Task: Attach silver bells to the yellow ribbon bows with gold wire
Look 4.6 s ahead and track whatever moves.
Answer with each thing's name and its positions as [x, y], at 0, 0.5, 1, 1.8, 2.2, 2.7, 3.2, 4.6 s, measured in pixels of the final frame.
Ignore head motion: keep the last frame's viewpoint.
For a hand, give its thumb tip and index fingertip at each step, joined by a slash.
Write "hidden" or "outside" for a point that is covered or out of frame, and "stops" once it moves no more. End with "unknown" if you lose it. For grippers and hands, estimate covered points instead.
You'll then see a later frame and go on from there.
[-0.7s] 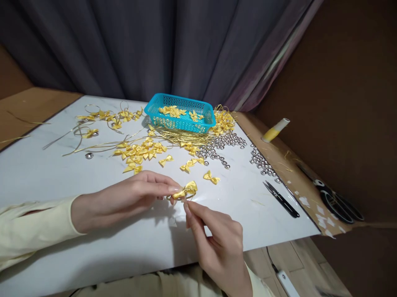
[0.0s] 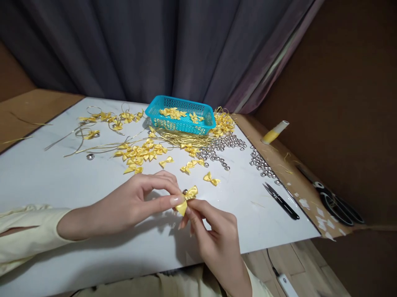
yellow ribbon bow with silver bell and gold loop: [186, 199] [185, 197] [179, 214] [181, 217] [183, 212] [180, 217] [179, 216] [179, 225]
thin gold thread: hidden hidden hidden hidden [191, 216] [204, 192] [266, 173] [187, 218]
left hand: [184, 198]/[180, 217] [180, 195]/[177, 210] [177, 206]/[177, 218] [182, 215]/[184, 221] [184, 210]/[178, 221] [182, 216]/[175, 227] [179, 214]/[175, 224] [181, 218]/[174, 230]
right hand: [191, 209]/[180, 215] [189, 212]/[178, 212] [187, 201]/[182, 202] [188, 198]/[193, 189] [182, 199]/[202, 207] [216, 163]/[230, 193] [321, 124]/[312, 163] [194, 226]/[215, 231]

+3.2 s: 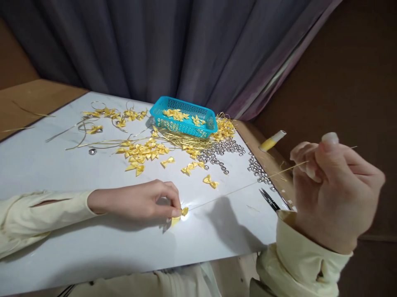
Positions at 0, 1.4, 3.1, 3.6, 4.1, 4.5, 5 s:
yellow ribbon bow with silver bell and gold loop: [180, 215] [180, 224] [183, 191] [180, 174] [180, 170] [180, 174] [185, 190]
thin gold thread: [267, 178] [188, 218] hidden [190, 226] [225, 203] [251, 186] [206, 206]
left hand: [180, 214]/[175, 223] [183, 217]/[175, 228] [184, 186]/[178, 197] [179, 170]/[173, 180] [180, 169]/[174, 177] [181, 171]/[174, 179] [184, 188]/[176, 200]
right hand: [320, 137]/[310, 171] [194, 226]/[215, 232] [230, 258]/[218, 280] [237, 237]/[230, 243] [193, 208]/[182, 209] [269, 191]/[267, 183] [230, 203]/[233, 184]

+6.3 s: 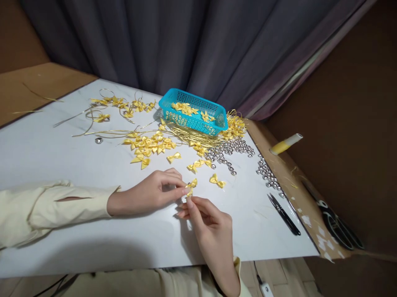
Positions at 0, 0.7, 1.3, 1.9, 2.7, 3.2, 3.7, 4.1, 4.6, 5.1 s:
yellow ribbon bow with silver bell and gold loop: [191, 188] [191, 189] [193, 189] [193, 189] [190, 191] [186, 202] [186, 201] [189, 200] [193, 208] [189, 201]
thin gold thread: [190, 196] [189, 198] [191, 198] hidden hidden hidden hidden [195, 210] [202, 217] [202, 218]
left hand: [190, 189]/[184, 204] [190, 185]/[176, 201] [190, 191]/[187, 201] [193, 192]/[186, 201] [189, 193]/[177, 205] [186, 200]/[172, 214] [188, 201]/[178, 214] [187, 202]/[176, 212] [188, 211]/[169, 218] [188, 203]/[176, 213]
right hand: [189, 201]/[182, 204] [189, 208]/[182, 208] [191, 204]/[183, 206] [192, 203]/[189, 210] [205, 203]/[210, 195] [191, 196]/[191, 211] [195, 196]/[195, 205] [200, 216]/[199, 227] [206, 199]/[205, 210] [207, 231]/[199, 244]

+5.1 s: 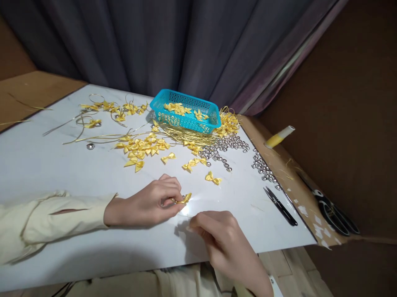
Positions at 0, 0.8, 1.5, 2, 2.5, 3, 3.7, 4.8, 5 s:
yellow ribbon bow with silver bell and gold loop: [184, 200] [184, 202] [184, 192] [184, 191] [185, 190] [185, 191] [186, 188] [186, 215] [185, 215]
left hand: [184, 202]/[171, 213] [179, 204]/[167, 216] [183, 193]/[173, 204] [184, 192]/[176, 203] [186, 194]/[182, 203] [186, 186]/[174, 203] [189, 190]/[183, 196] [187, 219]/[188, 223] [186, 221]/[186, 226]
right hand: [203, 228]/[195, 242] [204, 206]/[207, 221] [180, 208]/[177, 213] [178, 205]/[176, 212] [184, 204]/[175, 214] [182, 205]/[181, 220] [178, 204]/[182, 220] [191, 203]/[188, 182] [191, 211]/[188, 189]

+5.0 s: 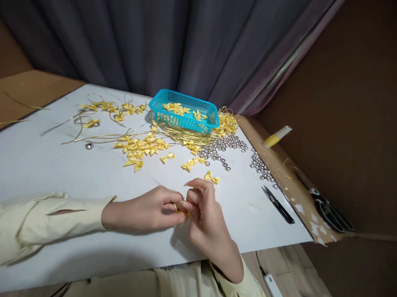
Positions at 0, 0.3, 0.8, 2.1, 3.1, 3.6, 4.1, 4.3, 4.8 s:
yellow ribbon bow with silver bell and gold loop: [185, 214] [187, 210] [186, 214] [189, 224] [182, 224] [189, 209] [194, 202] [193, 202] [187, 201]
thin gold thread: hidden hidden hidden [238, 199] [202, 172] [190, 187] stops
black thread snips: [279, 205] [279, 205] [279, 205] [279, 205] [276, 203] [275, 203] [287, 209] [234, 211] [201, 209]
left hand: [186, 220]/[186, 225] [186, 215]/[179, 219] [185, 219]/[172, 218] [187, 231]/[178, 231] [190, 218]/[190, 226] [191, 199]/[192, 207] [192, 195]/[192, 201] [193, 196]/[191, 202] [194, 191]/[192, 195]
right hand: [191, 210]/[187, 189] [194, 192]/[199, 181] [184, 199]/[197, 183] [284, 169]/[318, 164] [216, 143]/[218, 132] [276, 206]/[272, 205] [286, 204]/[282, 204] [239, 213]/[235, 210] [196, 209]/[199, 225]

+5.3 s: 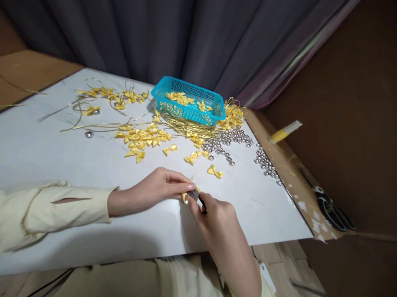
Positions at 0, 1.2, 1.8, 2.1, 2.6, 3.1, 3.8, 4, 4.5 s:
yellow ribbon bow with silver bell and gold loop: [189, 195] [190, 191] [194, 192] [201, 192] [200, 189] [203, 190] [206, 183] [208, 183] [211, 178]
thin gold thread: [193, 177] [180, 164] hidden hidden hidden hidden hidden hidden hidden
black thread snips: [198, 200] [282, 178] [285, 191] [298, 192] stops
left hand: [195, 188]/[198, 191] [174, 162]/[162, 171] [193, 183]/[189, 192] [195, 190]/[192, 198] [206, 196]/[203, 201] [203, 193]/[208, 197] [201, 182]/[205, 181] [197, 178]/[198, 181] [205, 167]/[205, 171]
right hand: [193, 194]/[194, 210] [276, 176]/[275, 188] [268, 184]/[266, 184] [205, 195]/[197, 191] [213, 200]/[200, 183] [205, 193]/[204, 185] [215, 194]/[205, 197] [216, 195]/[205, 202] [213, 190]/[206, 201]

